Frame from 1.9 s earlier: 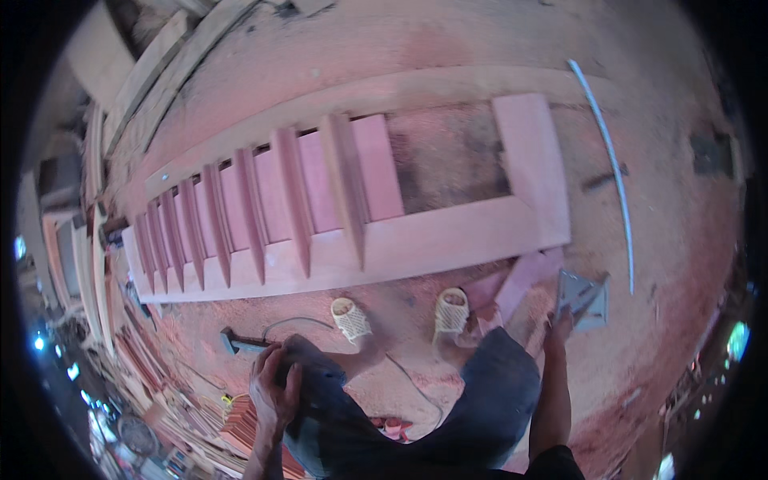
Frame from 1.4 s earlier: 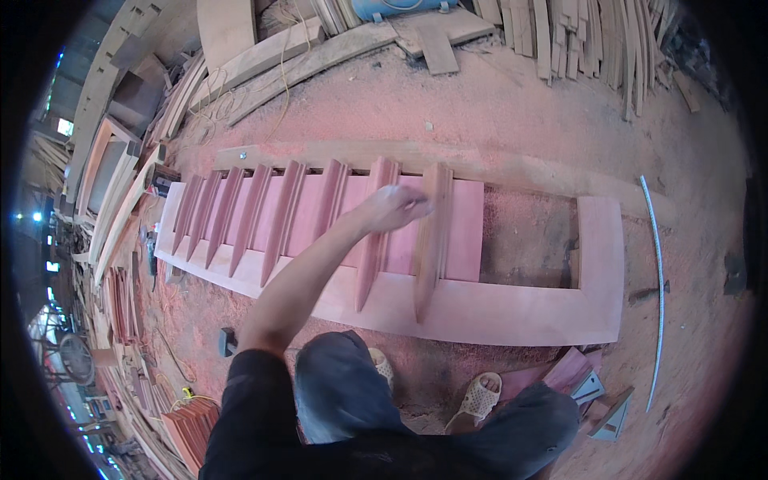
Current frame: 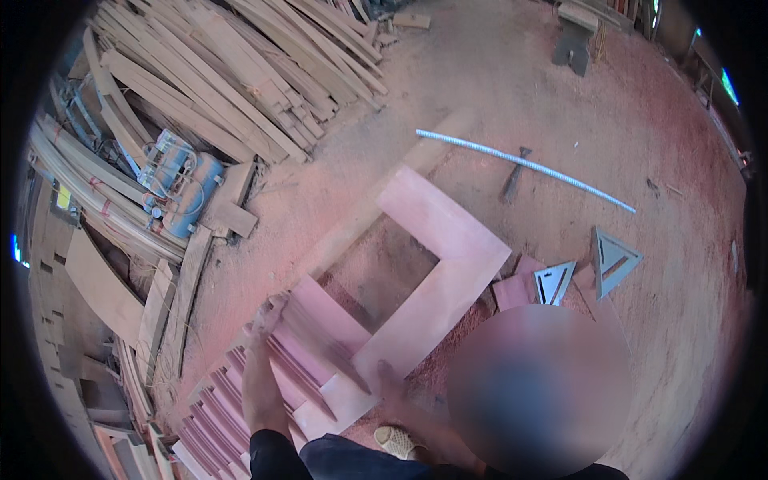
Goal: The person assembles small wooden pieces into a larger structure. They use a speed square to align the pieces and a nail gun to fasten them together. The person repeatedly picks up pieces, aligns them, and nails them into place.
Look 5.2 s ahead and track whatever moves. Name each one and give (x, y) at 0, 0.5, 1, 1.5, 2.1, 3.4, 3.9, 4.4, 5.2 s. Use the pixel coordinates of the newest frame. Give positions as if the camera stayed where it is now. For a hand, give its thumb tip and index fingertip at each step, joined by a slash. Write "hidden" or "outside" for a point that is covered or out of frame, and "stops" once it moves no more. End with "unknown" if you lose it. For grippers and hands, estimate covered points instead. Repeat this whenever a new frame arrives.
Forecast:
silver metal speed square: (552, 282) (552, 282) (552, 282) (552, 282) (552, 282) (407, 296) (394, 299) stops
pink wooden frame with slats and panels: (318, 354) (303, 375) (301, 412) (303, 407) (290, 419) (276, 432) (274, 419) (274, 419) (264, 440)
left hand: (282, 297)/(285, 299) (248, 354)/(210, 332) (308, 417)/(241, 394) (321, 415)/(255, 394) (311, 415)/(243, 385) (313, 410)/(246, 388) (312, 409)/(244, 388) (311, 409)/(243, 389) (292, 403)/(262, 375)
right hand: (377, 365)/(375, 365) (368, 353)/(358, 356) (397, 353)/(383, 363) (382, 366)/(385, 371) (580, 235)/(580, 232) (434, 281)/(425, 277) (418, 286)/(413, 280) stops

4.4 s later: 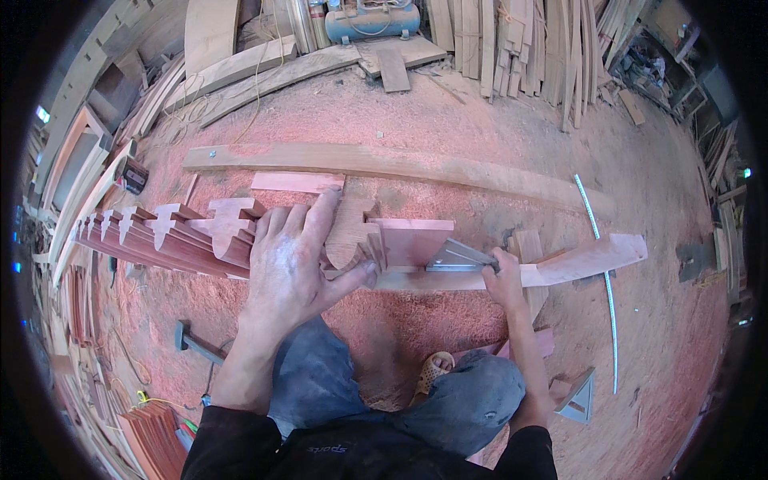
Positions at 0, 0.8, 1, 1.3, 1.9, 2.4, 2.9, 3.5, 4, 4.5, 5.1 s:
silver metal speed square: (457, 257) (459, 253) (460, 252) (460, 253) (457, 254) (457, 256) (458, 257) (456, 257) (507, 245) (454, 229) (448, 235)
pink wooden frame with slats and panels: (330, 245) (314, 252) (308, 249) (310, 250) (305, 249) (307, 245) (302, 246) (303, 245) (306, 246) (274, 244) (273, 247)
left hand: (360, 269)/(325, 187) (367, 248)/(368, 197) (385, 239)/(386, 209) (390, 234)/(382, 223) (397, 235)/(388, 226) (406, 238)/(395, 226) (404, 237)/(390, 230) (403, 235)/(393, 225) (425, 258)/(428, 221) (418, 233)/(420, 220) (411, 237)/(426, 226)
right hand: (486, 267)/(490, 263) (485, 264)/(486, 260) (484, 265)/(486, 259) (484, 264)/(486, 260) (485, 264)/(487, 260) (485, 266)/(487, 262) (485, 266)/(487, 261) (485, 268)/(488, 264) (505, 270)/(501, 265) (478, 260)/(473, 257) (469, 263)/(460, 262)

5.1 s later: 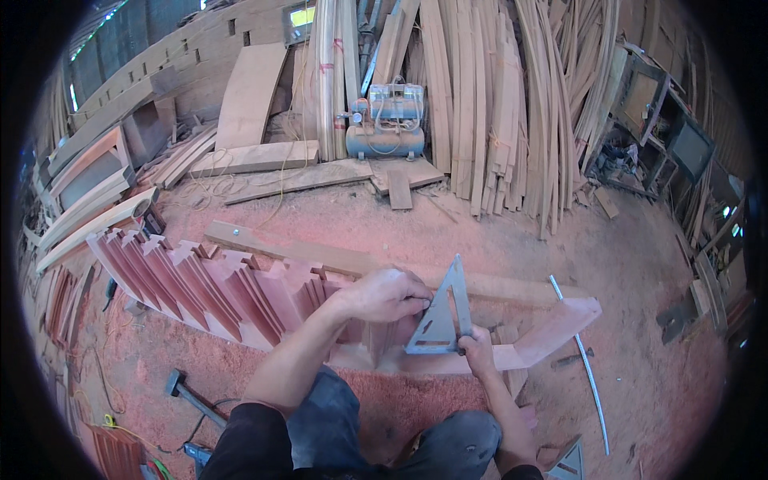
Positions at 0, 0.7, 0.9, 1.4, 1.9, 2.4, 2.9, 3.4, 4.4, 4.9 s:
silver metal speed square: (444, 319) (447, 320) (449, 322) (458, 302) (455, 301) (457, 305) (459, 306) (485, 330) (451, 349) (452, 346)
pink wooden frame with slats and panels: (318, 307) (318, 309) (319, 310) (321, 308) (324, 304) (322, 306) (322, 307) (339, 312) (344, 305) (345, 304)
left hand: (423, 308)/(431, 303) (438, 315)/(430, 306) (444, 302)/(424, 303) (433, 296)/(434, 285) (431, 293)/(429, 290) (432, 296)/(430, 290) (432, 297)/(433, 290) (424, 308)/(423, 292) stops
right hand: (460, 342)/(453, 341) (454, 351)/(441, 344) (455, 352)/(442, 345) (472, 334)/(469, 329) (457, 328)/(466, 334) (456, 327)/(462, 331) (455, 328)/(462, 332) (488, 345)/(491, 342) (471, 354)/(467, 346) (469, 351)/(469, 344)

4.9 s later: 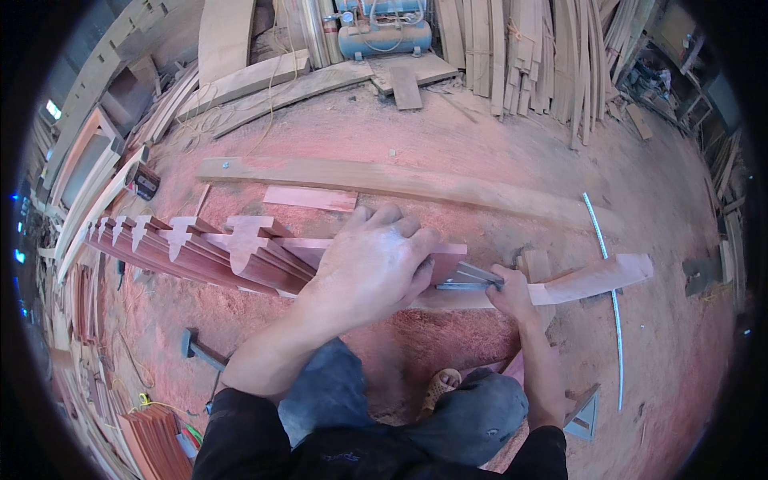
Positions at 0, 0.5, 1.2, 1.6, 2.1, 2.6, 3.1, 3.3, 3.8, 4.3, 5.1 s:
silver metal speed square: (470, 278) (470, 276) (490, 226) (491, 238) (483, 223) (483, 223) (483, 223) (483, 223) (483, 223) (483, 223) (500, 222)
pink wooden frame with slats and panels: (317, 262) (317, 261) (311, 269) (285, 258) (310, 274) (312, 257) (287, 266) (297, 261) (296, 264) (297, 264) (305, 254)
left hand: (424, 265)/(424, 244) (421, 263)/(420, 246) (430, 239)/(429, 193) (387, 223)/(409, 170) (407, 270)/(410, 168) (110, 262)/(170, 212) (390, 261)/(391, 230) (405, 270)/(402, 247) (403, 270)/(400, 253) stops
right hand: (490, 286)/(490, 278) (490, 283)/(492, 280) (514, 250)/(510, 246) (509, 236)/(511, 231) (411, 294)/(420, 260) (448, 257)/(447, 239) (413, 276)/(426, 262) (419, 276)/(429, 262) (424, 272)/(433, 263) (434, 268)/(440, 257) (512, 237)/(513, 232)

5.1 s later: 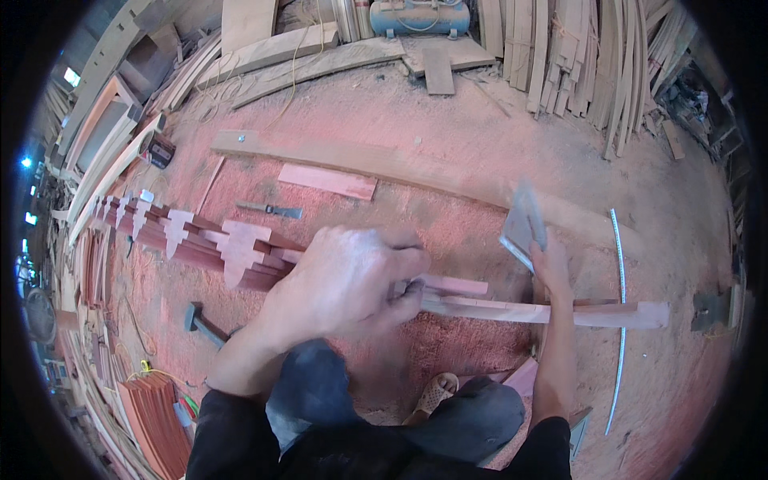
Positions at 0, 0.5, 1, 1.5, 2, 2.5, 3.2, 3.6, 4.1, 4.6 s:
silver metal speed square: (523, 230) (490, 290) (492, 286) (485, 285) (475, 281) (481, 284) (483, 286) (510, 234) (487, 263) (487, 263)
pink wooden frame with slats and panels: (306, 266) (300, 276) (302, 273) (312, 272) (326, 277) (307, 274) (306, 273) (298, 278) (301, 272) (258, 248)
left hand: (408, 291)/(411, 272) (409, 284)/(408, 265) (414, 285)/(404, 269) (413, 283)/(411, 263) (407, 279)/(407, 261) (409, 281)/(410, 261) (411, 280)/(409, 262) (423, 273)/(421, 254) (439, 264)/(447, 207) (395, 385)/(386, 346)
right hand: (534, 248)/(536, 242) (508, 297)/(511, 289) (487, 299)/(499, 290) (481, 298)/(493, 288) (479, 296)/(491, 290) (487, 299)/(498, 296) (487, 296)/(496, 292) (514, 248)/(518, 251) (458, 278)/(468, 249) (511, 255)/(515, 238)

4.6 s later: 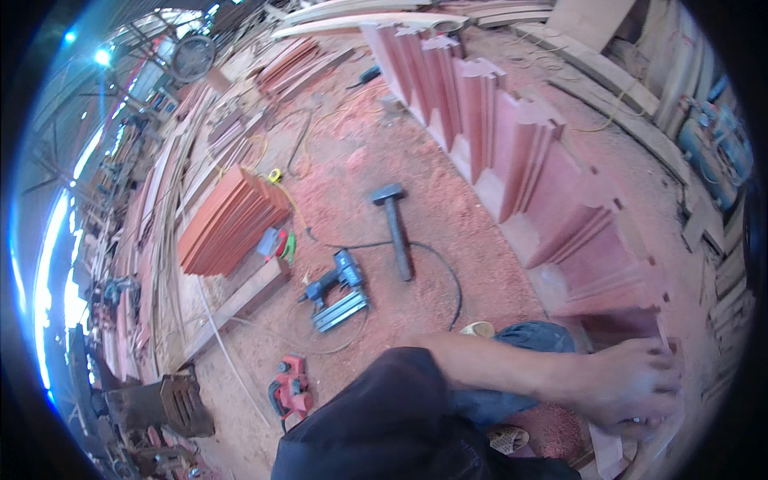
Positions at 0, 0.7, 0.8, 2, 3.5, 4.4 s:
pink wooden frame with slats and panels: (558, 228) (574, 316) (575, 314) (582, 351) (571, 355) (565, 365)
blue pneumatic nail gun: (336, 292) (331, 291) (332, 290) (733, 305) (708, 333) (714, 342)
left hand: (630, 429)/(649, 403) (339, 283)/(337, 276) (337, 282)/(335, 273) (711, 332)/(702, 298) (675, 353)/(661, 331) (690, 367)/(671, 343)
right hand: (661, 399)/(667, 390) (619, 432)/(636, 423) (616, 430)/(633, 421) (580, 439)/(606, 432) (576, 441)/(601, 433) (573, 442)/(599, 434)

